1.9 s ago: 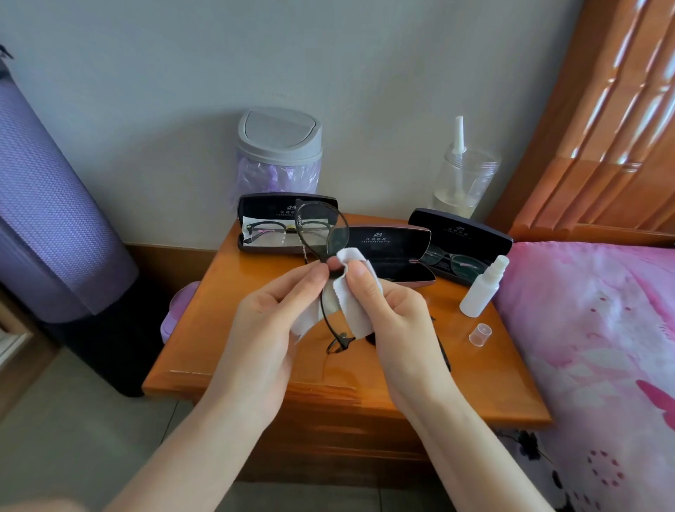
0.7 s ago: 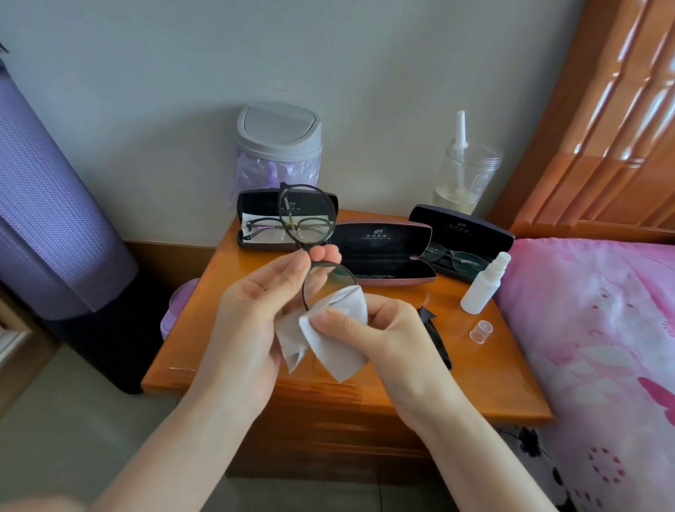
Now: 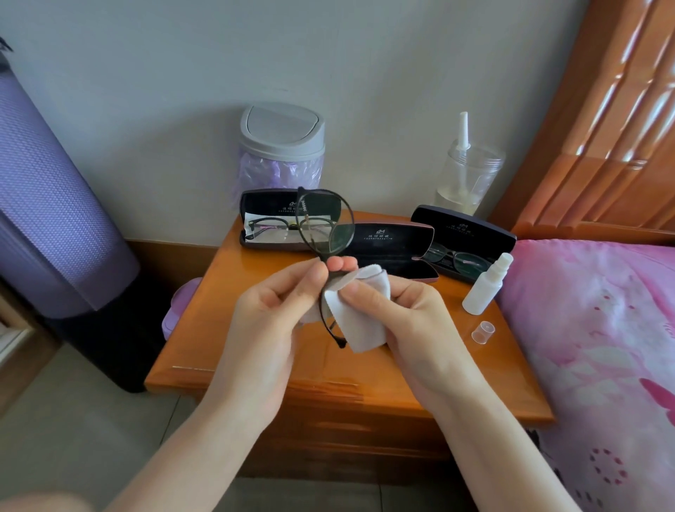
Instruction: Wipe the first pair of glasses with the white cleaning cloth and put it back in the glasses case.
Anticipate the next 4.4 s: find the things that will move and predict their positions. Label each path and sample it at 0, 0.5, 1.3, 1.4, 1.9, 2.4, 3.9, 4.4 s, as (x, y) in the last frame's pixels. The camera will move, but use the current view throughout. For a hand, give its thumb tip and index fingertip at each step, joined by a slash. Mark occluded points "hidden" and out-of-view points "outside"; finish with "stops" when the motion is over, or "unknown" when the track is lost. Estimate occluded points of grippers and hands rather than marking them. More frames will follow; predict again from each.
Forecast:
round black-framed glasses: (329, 264) (321, 259) (334, 269) (339, 270) (354, 262) (353, 265) (339, 268) (320, 261)
white cleaning cloth: (356, 308) (360, 302) (351, 314) (350, 313) (368, 307) (367, 308) (358, 311) (338, 336)
left hand: (319, 267)/(349, 259) (311, 263)/(338, 252) (330, 274)/(358, 265) (332, 278)/(359, 265) (345, 285)/(349, 254) (342, 288)/(336, 270) (338, 276)/(363, 264) (310, 260)/(332, 255)
right hand: (346, 289)/(328, 294) (362, 271)/(340, 310) (348, 287)/(324, 294) (345, 286)/(321, 294) (359, 290)/(343, 289) (362, 282)/(343, 290) (351, 287)/(333, 294) (323, 325)/(314, 325)

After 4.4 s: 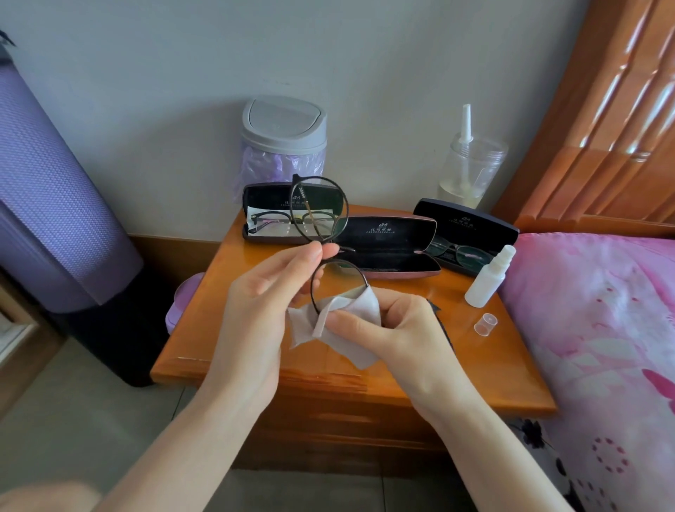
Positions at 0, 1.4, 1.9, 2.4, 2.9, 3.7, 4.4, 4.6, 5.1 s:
round black-framed glasses: (325, 251) (336, 267) (333, 265) (303, 248) (338, 265) (317, 257) (320, 258) (314, 255) (344, 269)
white cleaning cloth: (343, 325) (355, 313) (359, 309) (344, 331) (345, 325) (340, 336) (342, 338) (342, 336) (353, 317)
left hand: (315, 250)/(336, 246) (330, 269)/(356, 268) (327, 266)/(352, 265) (289, 245)/(316, 242) (328, 266)/(354, 264) (309, 257)/(336, 256) (310, 257)/(338, 258) (302, 256)/(330, 254) (335, 268)/(357, 267)
right hand: (328, 314)/(319, 315) (342, 278)/(333, 283) (363, 281)/(340, 282) (334, 310)/(322, 316) (344, 293)/(325, 298) (327, 324)/(324, 325) (326, 320)/(322, 319) (326, 326)/(323, 324) (352, 290)/(333, 290)

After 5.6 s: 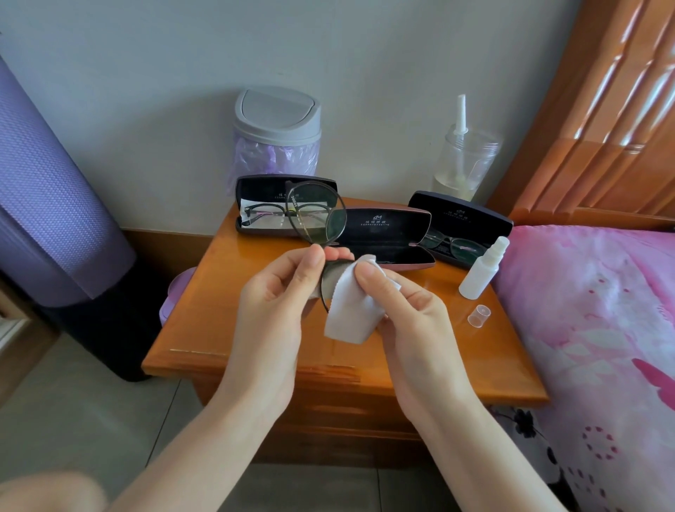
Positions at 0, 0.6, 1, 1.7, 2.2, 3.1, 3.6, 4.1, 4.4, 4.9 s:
round black-framed glasses: (325, 253) (331, 261) (339, 262) (316, 254) (302, 243) (325, 257) (326, 258) (332, 262) (326, 260) (297, 245)
white cleaning cloth: (353, 301) (351, 296) (355, 301) (349, 304) (318, 333) (349, 298) (337, 329) (337, 318) (351, 307) (327, 325)
left hand: (317, 253)/(351, 254) (325, 259)/(348, 258) (331, 264)/(352, 256) (307, 251)/(334, 251) (289, 242)/(320, 240) (320, 255)/(348, 256) (316, 255)/(345, 258) (321, 259)/(350, 264) (320, 256)/(346, 257) (284, 245)/(309, 239)
right hand: (363, 273)/(342, 278) (352, 262)/(336, 282) (352, 274)/(344, 285) (357, 277)/(336, 294) (315, 312)/(308, 322) (357, 271)/(337, 275) (319, 305)/(313, 303) (329, 291)/(317, 291) (356, 277)/(338, 283) (327, 308)/(315, 306)

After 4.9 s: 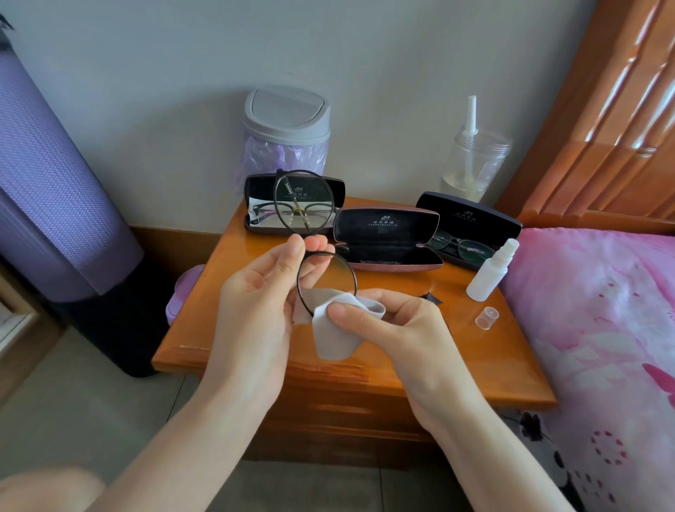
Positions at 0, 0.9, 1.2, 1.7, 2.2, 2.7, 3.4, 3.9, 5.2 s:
round black-framed glasses: (310, 244) (338, 278) (351, 295) (362, 302) (364, 305) (368, 300) stops
white cleaning cloth: (339, 324) (399, 285) (397, 281) (369, 295) (375, 285) (368, 291) (399, 283) (368, 285) (397, 285)
left hand: (297, 244)/(322, 239) (327, 267)/(350, 284) (348, 285)/(366, 303) (366, 298)/(384, 287) (368, 303)/(387, 298) (360, 293)/(381, 303) (368, 287)/(384, 303) (366, 286)/(383, 284) (362, 286)/(378, 298)
right hand: (339, 308)/(326, 305) (407, 266)/(389, 253) (407, 260)/(386, 254) (368, 272)/(351, 279) (380, 260)/(358, 273) (371, 269)/(353, 273) (402, 261)/(386, 269) (363, 268)/(352, 272) (402, 268)/(384, 269)

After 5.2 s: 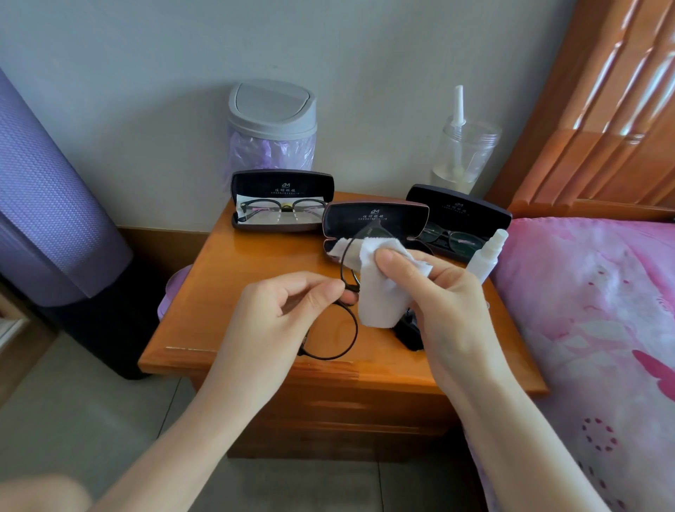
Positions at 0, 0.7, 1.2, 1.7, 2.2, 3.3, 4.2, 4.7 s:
round black-framed glasses: (348, 292) (349, 298) (352, 297) (343, 291) (352, 300) (345, 301) (332, 284) (348, 299)
white cleaning cloth: (383, 279) (358, 270) (354, 274) (369, 298) (383, 267) (358, 287) (360, 292) (356, 274)
left hand: (346, 280)/(363, 293) (352, 292)/(369, 292) (345, 288)/(364, 300) (339, 281)/(354, 282) (352, 290)/(367, 306) (348, 296)/(363, 294) (326, 274)/(344, 281) (349, 294)/(366, 294)
right hand: (387, 262)/(370, 263) (353, 254)/(339, 265) (350, 253)/(336, 261) (357, 281)/(348, 283) (375, 242)/(364, 256) (340, 271)/(335, 277) (358, 274)/(350, 283) (351, 264)/(337, 277)

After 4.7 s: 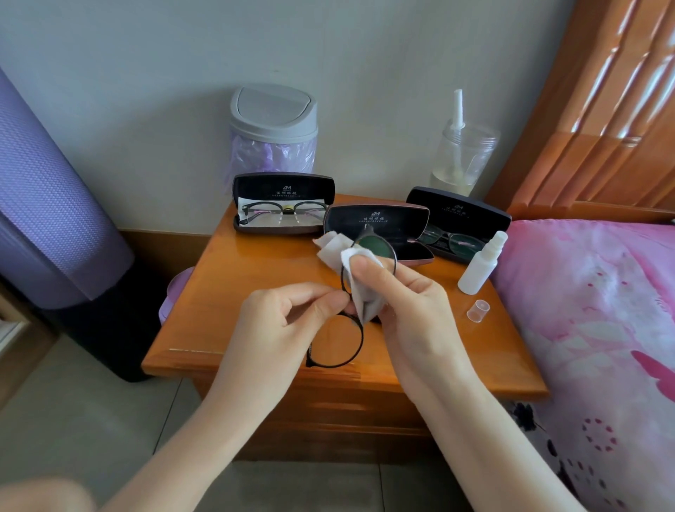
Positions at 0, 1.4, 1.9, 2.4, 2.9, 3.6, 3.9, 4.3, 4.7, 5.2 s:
round black-framed glasses: (350, 301) (342, 296) (344, 301) (342, 294) (332, 287) (338, 291) (350, 307) stops
white cleaning cloth: (358, 276) (343, 299) (355, 278) (378, 274) (359, 295) (365, 294) (373, 275) (355, 289) (366, 313) (366, 274)
left hand: (352, 295)/(368, 295) (336, 288)/(355, 283) (343, 296)/(354, 292) (334, 284)/(349, 290) (324, 276)/(341, 285) (339, 279)/(351, 289) (354, 300)/(368, 312) (348, 300)/(361, 305) (346, 298)/(363, 293) (353, 303)/(365, 293)
right hand: (353, 267)/(339, 279) (341, 274)/(332, 279) (353, 254)/(343, 265) (383, 246)/(370, 257) (362, 276)/(349, 284) (367, 281)/(360, 292) (375, 253)/(356, 268) (346, 270)/(339, 274) (351, 295)/(346, 295) (377, 253)/(356, 261)

